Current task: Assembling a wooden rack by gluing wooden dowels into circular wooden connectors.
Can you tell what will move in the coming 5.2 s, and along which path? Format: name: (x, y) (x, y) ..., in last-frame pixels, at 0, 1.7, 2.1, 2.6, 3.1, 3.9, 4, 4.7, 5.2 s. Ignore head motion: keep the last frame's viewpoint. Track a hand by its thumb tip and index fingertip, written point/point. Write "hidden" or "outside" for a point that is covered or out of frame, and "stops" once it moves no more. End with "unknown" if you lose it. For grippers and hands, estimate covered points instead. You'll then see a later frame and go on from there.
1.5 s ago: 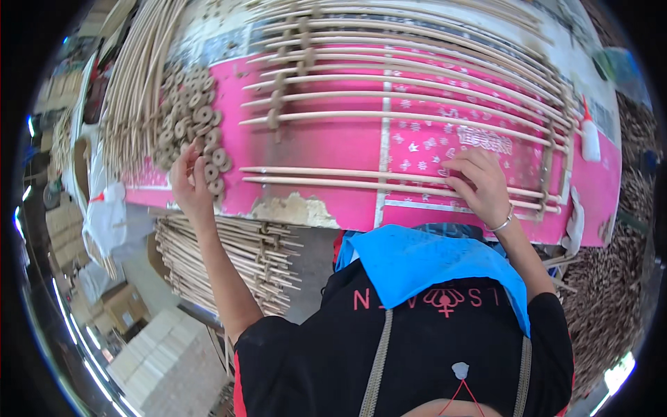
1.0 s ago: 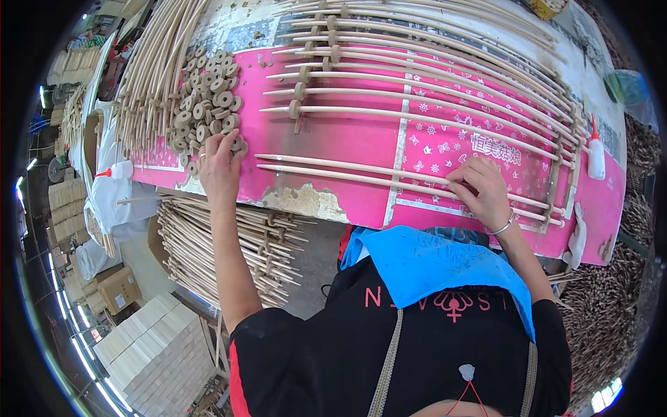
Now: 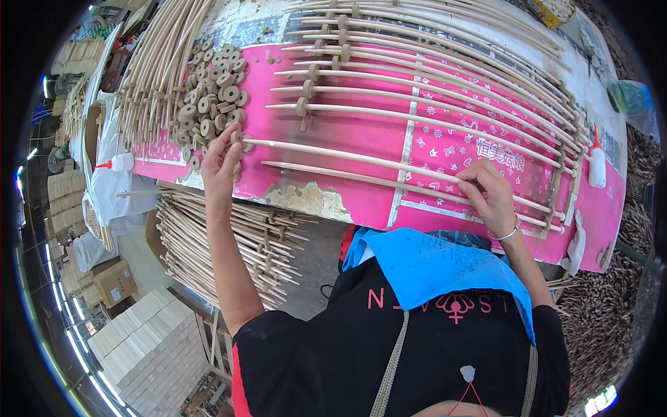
white glue bottle with red nozzle: (597, 164) (432, 105) (313, 98) (315, 100) (325, 104) (507, 84) (573, 122) (599, 169) (599, 169)
long pointed wooden dowel: (413, 169) (421, 157) (399, 150) (394, 150) (395, 151) (423, 170) (423, 170) (434, 158) (416, 154)
round wooden connector disc: (236, 138) (257, 120) (259, 122) (260, 123) (262, 124) hidden hidden (246, 116) (261, 123)
left hand: (239, 144)/(236, 125) (261, 118)/(260, 104) (263, 119)/(262, 104) (265, 119)/(263, 103) (266, 121)/(264, 105) (244, 135)/(243, 119) (243, 131)/(242, 116) (247, 113)/(244, 96) (255, 127)/(228, 104)
right hand: (463, 183)/(463, 178) (465, 130)/(469, 85) (354, 111)/(337, 71) (351, 109)/(336, 73) (354, 113)/(343, 80) (509, 103)/(522, 82) (571, 130)/(582, 127) (495, 173)/(505, 150) (477, 178)/(480, 168)

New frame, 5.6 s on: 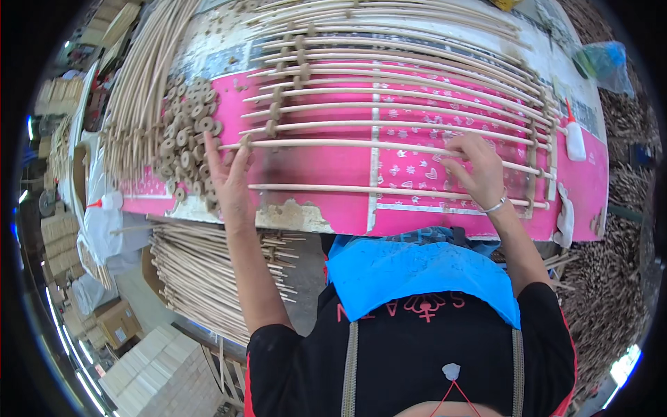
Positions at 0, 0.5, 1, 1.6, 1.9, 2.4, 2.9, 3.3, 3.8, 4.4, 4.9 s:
white glue bottle with red nozzle: (575, 139) (575, 139) (575, 139) (575, 139) (575, 139) (575, 139) (575, 139) (575, 139) (575, 139) (574, 126) (332, 128)
long pointed wooden dowel: (399, 192) (399, 192) (399, 192) (399, 192) (399, 192) (393, 189) (385, 181) (390, 178) (385, 190) (396, 186) (395, 167)
round wooden connector disc: (246, 144) (249, 147) (257, 149) (266, 149) stops
round wooden connector disc: hidden hidden hidden hidden (221, 173) (223, 172) (220, 176) (228, 167) (222, 162) (232, 159) (242, 156)
left hand: (242, 150)/(211, 133) (237, 157)/(214, 138) (254, 164)/(251, 140) (265, 164)/(261, 140) (213, 180)/(208, 164) (225, 185)/(219, 164) (216, 179)/(216, 165) (228, 171)/(228, 158) (220, 163)/(222, 154) (224, 161)/(222, 149) (245, 154)/(244, 145)
right hand: (447, 157)/(450, 147) (433, 148)/(437, 143) (441, 150)/(443, 144) (441, 149)/(444, 142) (433, 197)/(436, 180) (427, 197)/(428, 187) (430, 192)/(432, 184) (430, 189)/(434, 181) (435, 178)/(441, 159) (574, 130)/(573, 129) (358, 142)/(343, 101)

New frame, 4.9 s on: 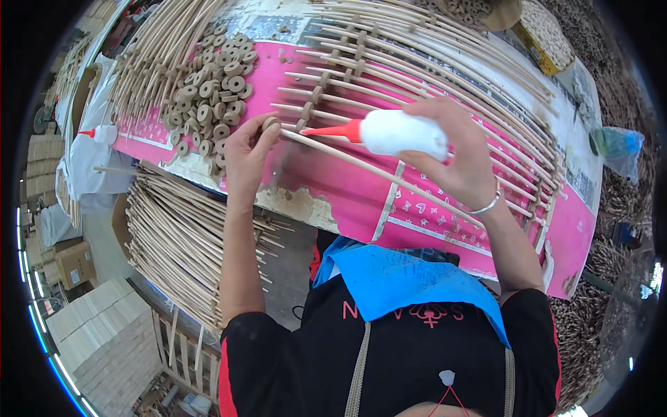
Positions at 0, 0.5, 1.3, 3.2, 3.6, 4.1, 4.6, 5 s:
white glue bottle with red nozzle: (394, 133) (363, 123) (364, 121) (561, 193) (572, 201) stops
round wooden connector disc: (271, 126) (275, 127) (279, 127) (259, 130) (272, 131) (282, 147) (290, 147) (292, 142)
left hand: (276, 126)/(276, 116) (280, 127)/(280, 116) (283, 127)/(283, 117) (276, 122)/(278, 112) (264, 126)/(271, 113) (277, 145)/(256, 121) (283, 158)/(277, 132) (281, 154)/(282, 135)
right hand: (406, 154)/(409, 112) (376, 132)/(374, 102) (376, 131)/(375, 108) (580, 198)/(587, 197) (451, 227)/(459, 217) (458, 212)/(460, 207) (453, 202)/(458, 197) (448, 204)/(454, 196)

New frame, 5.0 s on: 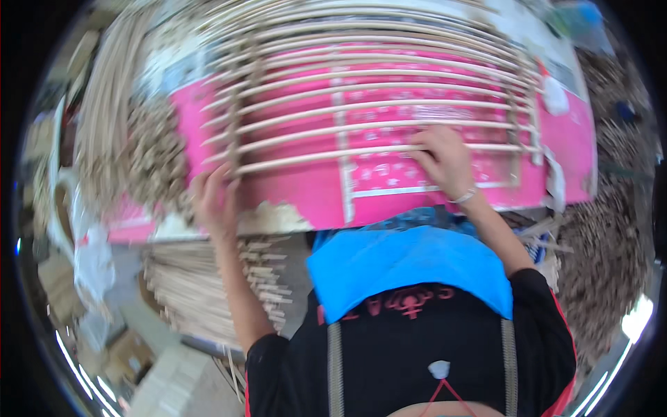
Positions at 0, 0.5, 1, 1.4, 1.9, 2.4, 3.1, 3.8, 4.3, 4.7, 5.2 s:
long pointed wooden dowel: (375, 150) (382, 148) (379, 148) (380, 146) (361, 148) (363, 149) (373, 145) (373, 145) (382, 141) (383, 138) (387, 134)
round wooden connector disc: (233, 171) (219, 179) (217, 178) (223, 176) (229, 178) (229, 178) (229, 181) (229, 181) (224, 182) (218, 175) (223, 173)
left hand: (230, 186)/(222, 170) (215, 187)/(209, 172) (216, 186)/(209, 171) (219, 185)/(212, 170) (230, 189)/(221, 173) (232, 190)/(224, 173) (307, 167)/(307, 144) (331, 159)/(332, 143) (326, 158)/(325, 145) (310, 154)/(311, 144) (314, 151)/(325, 120)
right hand: (407, 153)/(409, 143) (389, 154)/(396, 145) (381, 151)/(388, 146) (384, 151)/(390, 141) (399, 146)/(401, 140) (396, 150)/(401, 140) (427, 174)/(427, 165) (440, 177)/(442, 171) (434, 178)/(436, 172) stops

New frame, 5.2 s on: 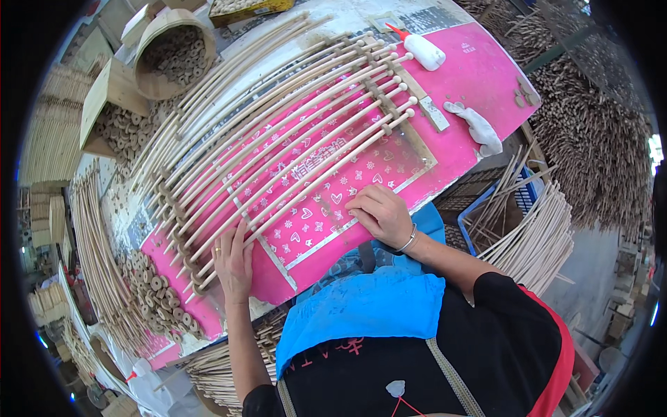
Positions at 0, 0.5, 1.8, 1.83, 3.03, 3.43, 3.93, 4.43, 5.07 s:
long pointed wooden dowel: (297, 187) (280, 218) (243, 363) (243, 361) hidden hidden hidden hidden hidden
long pointed wooden dowel: (302, 195) (272, 247) (242, 372) (241, 370) hidden hidden hidden hidden hidden
round wooden connector disc: (197, 279) (204, 340) hidden hidden hidden hidden hidden hidden hidden
round wooden connector disc: (199, 290) (211, 349) hidden hidden hidden hidden hidden hidden hidden
pair of wooden dowels with discs: (283, 161) (283, 161) (283, 161) (283, 161) (283, 161) (282, 167) (283, 169) (282, 191) (249, 408)
left hand: (250, 244)/(241, 219) (251, 284)/(240, 260) (242, 364)/(242, 370) (241, 363)/(241, 369) (241, 220)/(233, 204) (235, 223)/(230, 214) (236, 221)/(224, 201) (244, 252)/(238, 229) (279, 408)/(271, 410)
right hand: (354, 213)/(353, 208) (361, 202)/(357, 199) (354, 195)/(350, 195) (355, 195)/(351, 194) (335, 228)/(331, 223) (336, 229)/(333, 225) (337, 228)/(334, 224) (333, 226)/(330, 221) (345, 197)/(342, 196)

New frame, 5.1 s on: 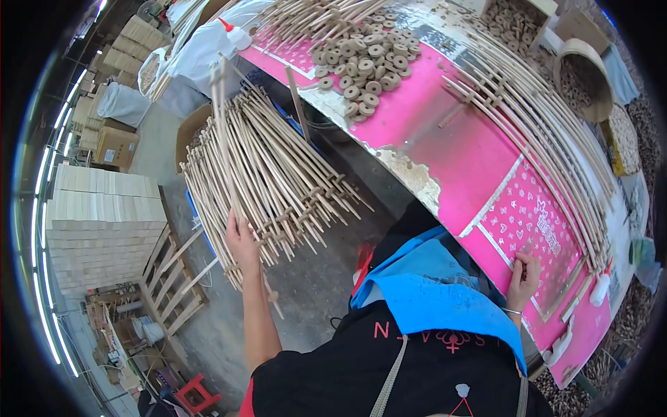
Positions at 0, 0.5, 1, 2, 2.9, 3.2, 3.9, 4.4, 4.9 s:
pair of wooden dowels with discs: (229, 177) (261, 161) hidden hidden hidden hidden hidden hidden hidden
bunch of wooden dowels with discs: (537, 167) (537, 167) (537, 167) (541, 189) (496, 138) (258, 152) (242, 167) (256, 165) hidden
left hand: (244, 217)/(235, 206) (264, 167)/(253, 166) (262, 171)/(251, 164) (515, 163)/(536, 153) (402, 147)/(422, 122) (251, 219)/(241, 202) (254, 174)/(243, 175) (268, 167)/(256, 166) (257, 152)/(253, 142)
right hand: (519, 260)/(518, 257) (521, 261)/(520, 258) (513, 262)/(513, 259) (501, 261)/(506, 256) (511, 261)/(513, 258) (518, 259)/(517, 255) (524, 261)/(523, 258) (525, 264)/(523, 261) (516, 267)/(517, 263)

